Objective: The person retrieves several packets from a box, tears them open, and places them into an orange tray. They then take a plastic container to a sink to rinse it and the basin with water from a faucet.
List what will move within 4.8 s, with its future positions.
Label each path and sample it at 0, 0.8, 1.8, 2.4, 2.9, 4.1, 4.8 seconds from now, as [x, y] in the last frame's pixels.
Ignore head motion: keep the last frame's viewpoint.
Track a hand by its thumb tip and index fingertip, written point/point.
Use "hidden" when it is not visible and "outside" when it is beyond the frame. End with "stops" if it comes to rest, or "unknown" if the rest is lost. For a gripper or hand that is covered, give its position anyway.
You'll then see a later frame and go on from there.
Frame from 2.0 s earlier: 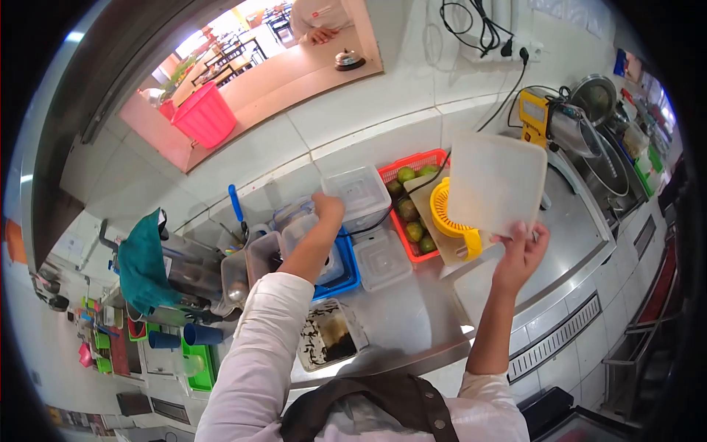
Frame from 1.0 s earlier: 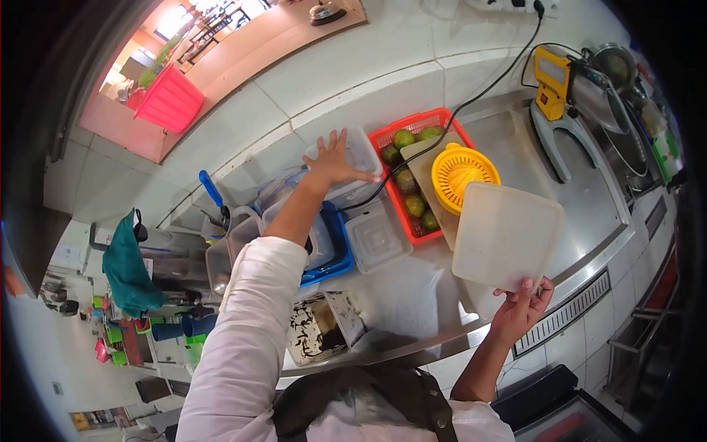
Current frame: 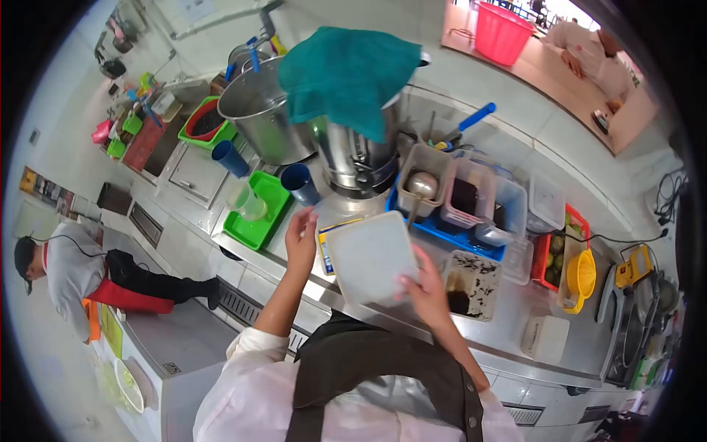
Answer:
translucent white square lid: [372, 257] [341, 241] [541, 288] [543, 274] [535, 251] [571, 181] [571, 181]
plastic box of yellow and blue packets: [335, 245] [345, 248] [527, 285] [530, 272] [521, 250] [565, 186] [566, 186]
white lidded plastic container: [546, 337] [546, 337] [546, 337] [546, 334] [601, 287] [552, 204] [553, 202]
clear plastic tub with black jelly scraps: [471, 285] [471, 285] [471, 285] [471, 285] [471, 285] [471, 285] [497, 297]
left hand: [314, 218]/[311, 210] [320, 233]/[319, 227] [521, 276]/[518, 267] [539, 265]/[530, 252] [518, 247]/[515, 234] [557, 157]/[541, 149] [481, 286]/[474, 254]
right hand: [403, 280]/[411, 247] [364, 253]/[373, 236] [562, 314]/[562, 299] [554, 359]/[547, 356] [611, 317]/[609, 304] [588, 200]/[591, 197] [530, 313]/[519, 278]

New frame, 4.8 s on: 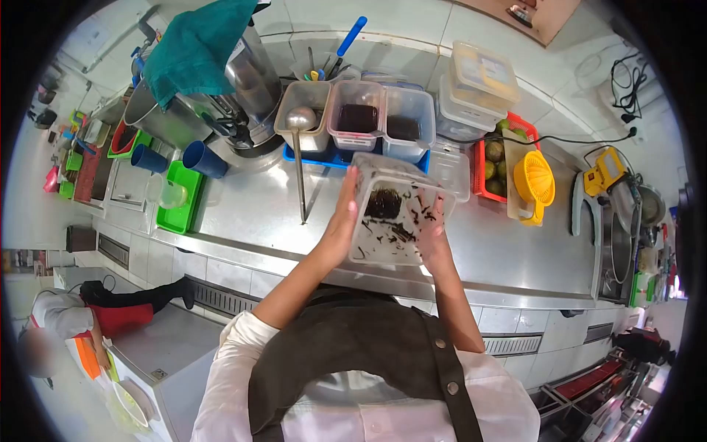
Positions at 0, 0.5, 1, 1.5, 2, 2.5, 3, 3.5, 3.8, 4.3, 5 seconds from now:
clear plastic tub with black jelly scraps: [395, 213] [312, 223] [151, 299] [126, 315] [113, 260] [93, 234] [70, 206] [71, 207] [69, 205] [78, 181] [76, 180]
left hand: [356, 201]/[350, 169] [218, 250]/[226, 183] [111, 312]/[107, 272] [99, 339]/[102, 310] [82, 295]/[89, 277] [93, 247]/[95, 246] [69, 226]/[68, 216] [70, 221]/[74, 213] [68, 216]/[72, 212] [75, 199]/[76, 190] [76, 193]/[79, 187]
right hand: [444, 225]/[430, 187] [381, 247]/[392, 207] [176, 295]/[181, 264] [135, 310]/[137, 298] [114, 248]/[117, 240] [91, 229]/[94, 221] [70, 180]/[73, 182] [82, 187]/[86, 187] [97, 203]/[101, 202] [73, 194]/[70, 185] [74, 176]/[75, 168]

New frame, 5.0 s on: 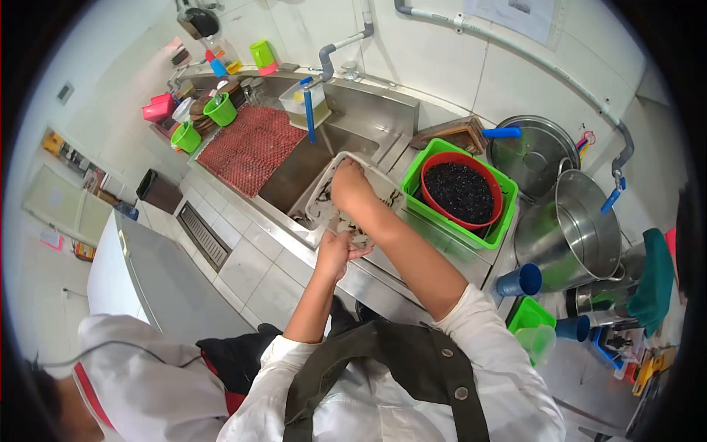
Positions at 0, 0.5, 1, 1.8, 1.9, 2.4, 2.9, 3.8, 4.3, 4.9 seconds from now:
clear plastic tub with black jelly scraps: [351, 199] [311, 142] [315, 139] [326, 144] [326, 142] [336, 135] [342, 131] [457, 141] [498, 149] [496, 137]
left hand: [351, 232]/[355, 220] [298, 169]/[307, 160] [297, 153]/[306, 151] [301, 166]/[309, 155] [301, 163]/[310, 151] [309, 160]/[317, 145] [313, 156]/[320, 142] [419, 155]/[428, 124] [463, 152]/[474, 128] [456, 146]/[464, 120]
right hand: [341, 183]/[349, 165] [299, 148]/[301, 132] [306, 151]/[307, 135] [319, 147]/[321, 144] [319, 149]/[322, 142] [324, 143]/[329, 136] [332, 153]/[337, 145] [445, 132]/[454, 130] [454, 185]/[454, 183] [472, 147]/[476, 139]

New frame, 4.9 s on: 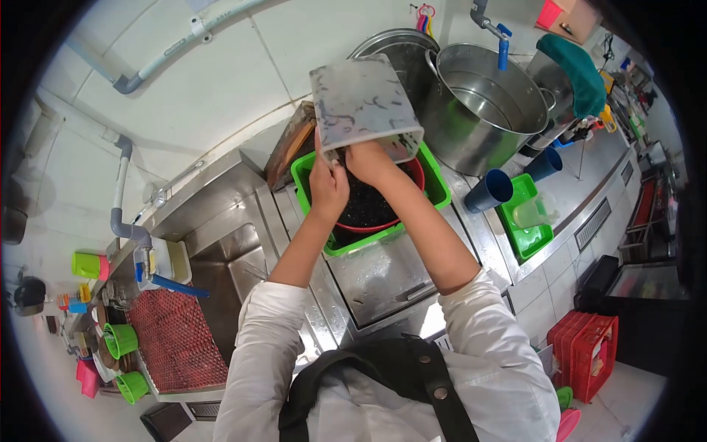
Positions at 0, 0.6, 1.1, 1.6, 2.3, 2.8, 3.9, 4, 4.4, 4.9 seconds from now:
clear plastic tub with black jelly scraps: [365, 110] [360, 108] [317, 133] [264, 219] [238, 324] [255, 312] [230, 289] [229, 287] [236, 279] [237, 292]
left hand: [335, 164]/[315, 130] [324, 150]/[302, 113] [285, 175]/[263, 140] [250, 249]/[222, 213] [228, 331]/[227, 322] [248, 321]/[246, 313] [234, 311]/[225, 300] [236, 312]/[229, 300] [228, 276]/[217, 265] [222, 283]/[220, 284]
right hand: [344, 143]/[338, 129] [374, 207]/[368, 202] [335, 157]/[330, 151] [361, 240]/[344, 228] [133, 281]/[141, 270] [148, 278]/[154, 276] [228, 279]/[229, 282] [234, 279]/[236, 282] [229, 304]/[232, 303] [244, 320]/[241, 318]

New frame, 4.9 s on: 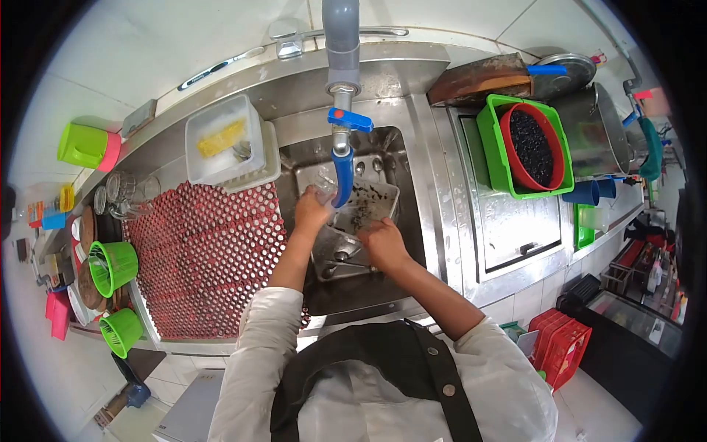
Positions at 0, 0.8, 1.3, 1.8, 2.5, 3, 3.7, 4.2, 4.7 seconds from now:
clear plastic tub with black jelly scraps: [362, 207] [347, 222] [352, 216] [339, 210] [341, 202] [355, 207] [345, 197] [359, 247] [340, 231]
left hand: [334, 190]/[320, 192] [322, 212]/[324, 205] [329, 221]/[328, 208] [333, 224]/[327, 212] [311, 205]/[309, 206] [337, 192]/[331, 197] [322, 204]/[325, 207] [325, 236]/[331, 248] [315, 209]/[320, 215]
right hand: [370, 246]/[365, 242] [312, 194]/[308, 199] [346, 169]/[326, 180] [309, 187]/[317, 186] [331, 219]/[329, 221] [323, 239]/[315, 230] [346, 229]/[351, 219] [322, 227]/[340, 226] [342, 246]/[349, 230]

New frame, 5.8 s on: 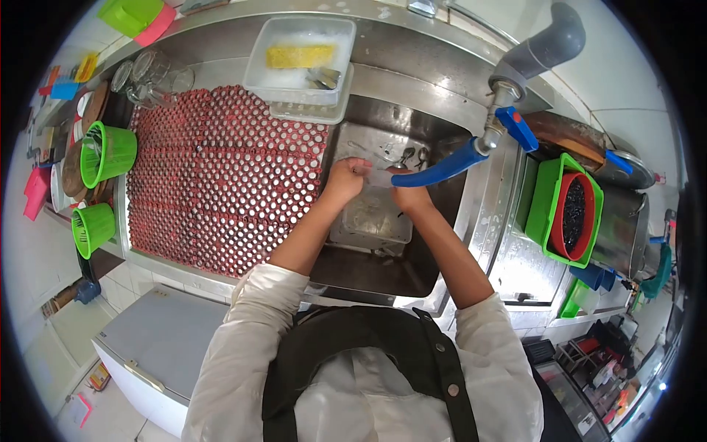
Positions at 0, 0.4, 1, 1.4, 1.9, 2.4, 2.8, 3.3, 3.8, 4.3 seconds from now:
clear plastic tub with black jelly scraps: [376, 210] [365, 212] [378, 211] [392, 198] [391, 183] [388, 182] [372, 200] [382, 233] [368, 199] [351, 233]
left hand: [354, 180]/[370, 166] [352, 180]/[364, 165] [355, 200]/[367, 172] [372, 176]/[377, 169] [368, 167]/[369, 167] [369, 170]/[366, 169] [365, 161]/[362, 149] [366, 184]/[355, 192] [343, 186]/[344, 177] [309, 232]/[314, 202]
right hand: [393, 180]/[390, 175] [369, 182]/[368, 179] [385, 178]/[388, 178] [352, 203]/[365, 192] [348, 229]/[366, 184] [353, 224]/[359, 200] [373, 177]/[372, 189] [387, 188]/[395, 206] [416, 221]/[425, 216] [374, 202]/[374, 200]

